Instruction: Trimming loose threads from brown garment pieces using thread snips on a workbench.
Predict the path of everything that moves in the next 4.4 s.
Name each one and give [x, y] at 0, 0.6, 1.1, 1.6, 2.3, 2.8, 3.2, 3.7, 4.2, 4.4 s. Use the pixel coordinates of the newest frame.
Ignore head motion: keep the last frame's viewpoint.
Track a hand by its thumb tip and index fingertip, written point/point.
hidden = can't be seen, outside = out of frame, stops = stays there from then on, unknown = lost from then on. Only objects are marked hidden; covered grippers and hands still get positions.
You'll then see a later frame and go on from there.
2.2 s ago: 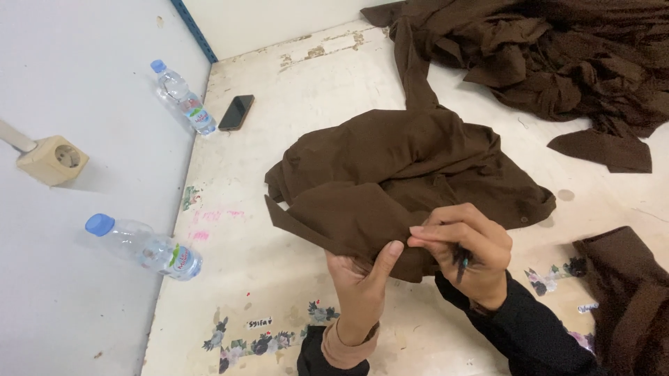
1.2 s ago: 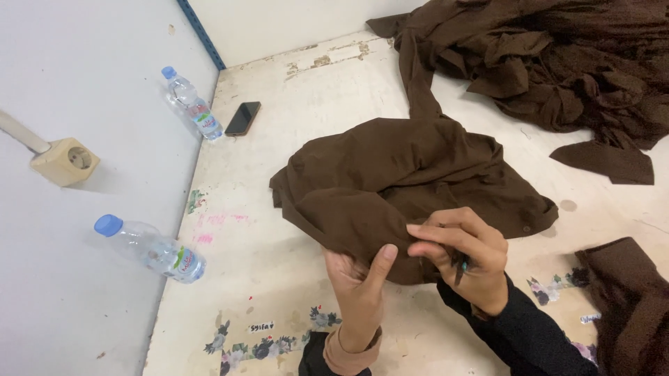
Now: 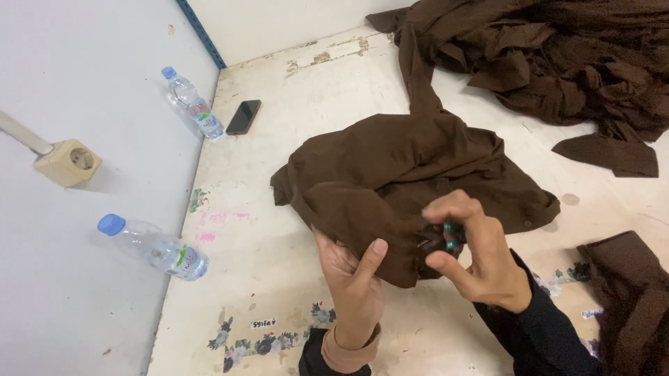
black and teal thread snips: [443, 239] [425, 249] [439, 240] [448, 231] [475, 262] [438, 244] [467, 226] [482, 224] [453, 230] [468, 252]
left hand: [381, 238]/[323, 195] [377, 240]/[320, 196] [380, 239]/[330, 193] [406, 246]/[389, 277] [372, 240]/[372, 243] [366, 243]/[360, 240] [418, 257]/[417, 241] [406, 260]/[415, 221] [412, 244]/[388, 256] [412, 242]/[391, 253]
right hand: [430, 262]/[431, 212] [407, 252]/[413, 231] [422, 243]/[421, 227] [418, 217]/[422, 219] [449, 280]/[448, 263] [413, 256]/[423, 226] [426, 223]/[434, 228] [452, 242]/[441, 232] [424, 234]/[417, 226] [422, 245]/[419, 223]

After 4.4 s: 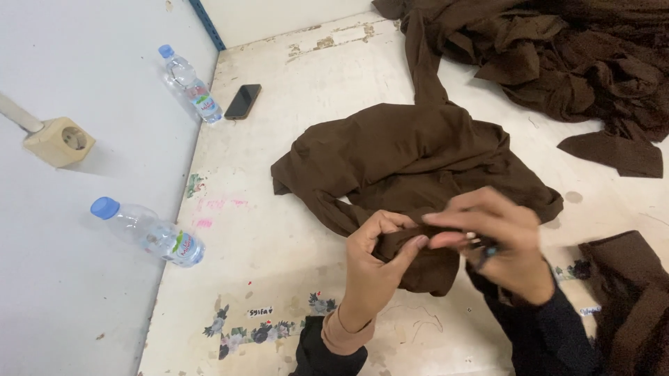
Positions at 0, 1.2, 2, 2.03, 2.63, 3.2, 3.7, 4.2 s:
black and teal thread snips: [483, 251] [521, 182] [528, 204] [521, 215] [477, 224] [473, 201] [455, 266] [457, 238]
left hand: [423, 237]/[401, 249] [388, 226]/[385, 231] [373, 206]/[374, 206] [370, 206]/[373, 204] [383, 228]/[366, 221] [369, 245]/[369, 215] [390, 247]/[388, 219] [405, 237]/[409, 216]
right hand: [435, 241]/[432, 219] [487, 173]/[479, 184] [486, 210]/[481, 209] [476, 231]/[470, 226] [421, 222]/[423, 189] [436, 190]/[431, 176] [405, 251]/[402, 229] [422, 228]/[419, 238]

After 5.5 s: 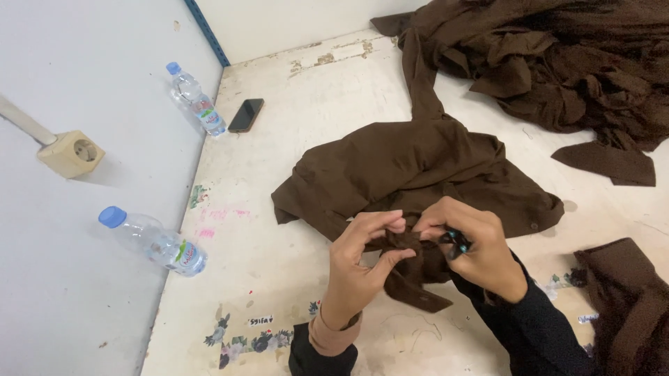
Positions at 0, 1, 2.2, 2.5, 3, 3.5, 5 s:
black and teal thread snips: [456, 241] [460, 258] [429, 252] [463, 247] [454, 238] [477, 218] [476, 219]
left hand: [409, 247]/[400, 225] [407, 247]/[401, 264] [394, 264]/[399, 266] [392, 251]/[387, 261] [387, 241]/[371, 250] [424, 263]/[410, 219] [399, 228]/[397, 243]
right hand: [422, 227]/[419, 234] [431, 231]/[427, 245] [427, 259]/[426, 242] [433, 239]/[428, 252] [412, 245]/[417, 204] [445, 213]/[444, 235] [432, 213]/[423, 189]

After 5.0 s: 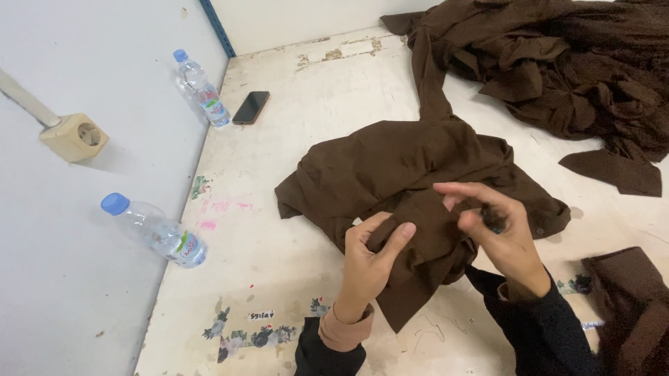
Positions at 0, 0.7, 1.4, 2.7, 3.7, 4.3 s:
black and teal thread snips: [491, 219] [488, 204] [519, 187] [529, 191] [496, 257] [441, 246]
left hand: [411, 226]/[408, 241] [403, 211]/[378, 196] [354, 206]/[374, 182] [383, 229]/[365, 206] [395, 245]/[360, 202] [389, 245]/[360, 211]
right hand: [446, 211]/[437, 187] [450, 188]/[458, 203] [508, 171]/[499, 172] [513, 172]/[494, 194] [464, 250]/[460, 269] [429, 252]/[434, 235]

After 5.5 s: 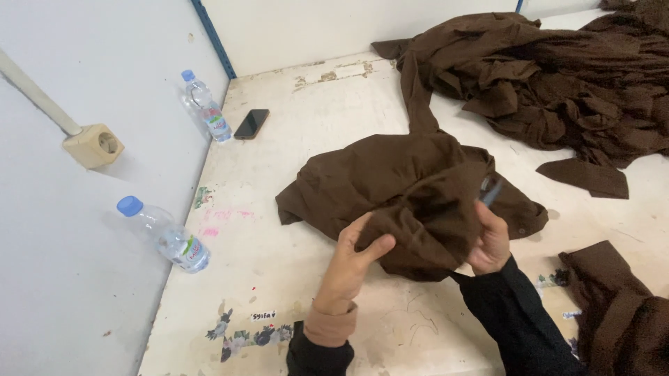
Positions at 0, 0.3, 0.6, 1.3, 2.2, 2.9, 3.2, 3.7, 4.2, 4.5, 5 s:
brown button shirt: [406, 195] [410, 192] [411, 193] [405, 188] [410, 188] [414, 192] [415, 194] [415, 190] [424, 195] [426, 203] [421, 207]
black and teal thread snips: [488, 191] [450, 204] [426, 232] [415, 258] [413, 250] [416, 256] [407, 263] [470, 234] [545, 233] [531, 252] [503, 289]
left hand: [392, 240]/[394, 222] [356, 225]/[353, 219] [377, 242]/[377, 238] [381, 253]/[387, 257] [386, 247]/[378, 250] [389, 254]/[388, 258] [393, 259]/[392, 260] [309, 239]/[280, 240] [280, 269]/[254, 253] [291, 267]/[268, 240] [307, 257]/[301, 257]
right hand: [466, 188]/[472, 220] [435, 208]/[433, 193] [416, 226]/[412, 219] [398, 247]/[394, 245] [394, 249]/[392, 246] [398, 256]/[397, 252] [395, 263]/[399, 254] [449, 236]/[458, 216] [524, 218]/[521, 227] [467, 283]/[471, 254] [477, 282]/[478, 273]

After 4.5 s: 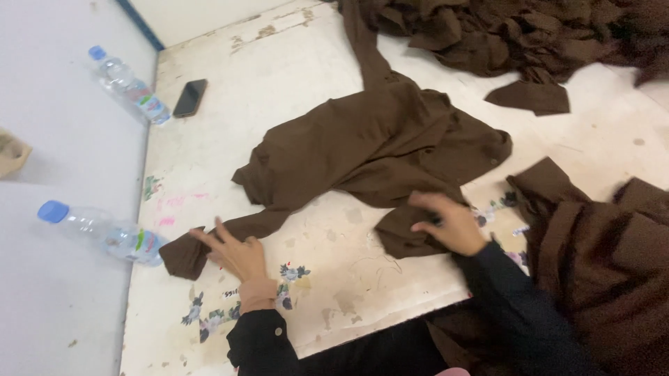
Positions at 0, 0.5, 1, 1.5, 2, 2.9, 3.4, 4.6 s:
brown button shirt: [371, 151] [368, 156] [351, 197] [321, 190] [324, 197] [338, 201] [360, 176] [352, 170]
black and teal thread snips: [474, 181] [450, 221] [508, 148] [453, 159] [412, 167] [481, 126] [559, 67] [391, 189]
left hand: [249, 240]/[218, 219] [266, 228]/[262, 228] [231, 190]/[242, 189] [148, 244]/[141, 242] [288, 211]/[264, 195] [211, 203]/[213, 211] [164, 144]/[147, 165] [370, 197]/[357, 215]
right hand: [417, 222]/[419, 194] [426, 220]/[427, 211] [492, 145]/[493, 145] [623, 60]/[629, 45] [411, 175]/[407, 157] [458, 129]/[461, 131] [532, 52]/[535, 49] [375, 193]/[374, 188]

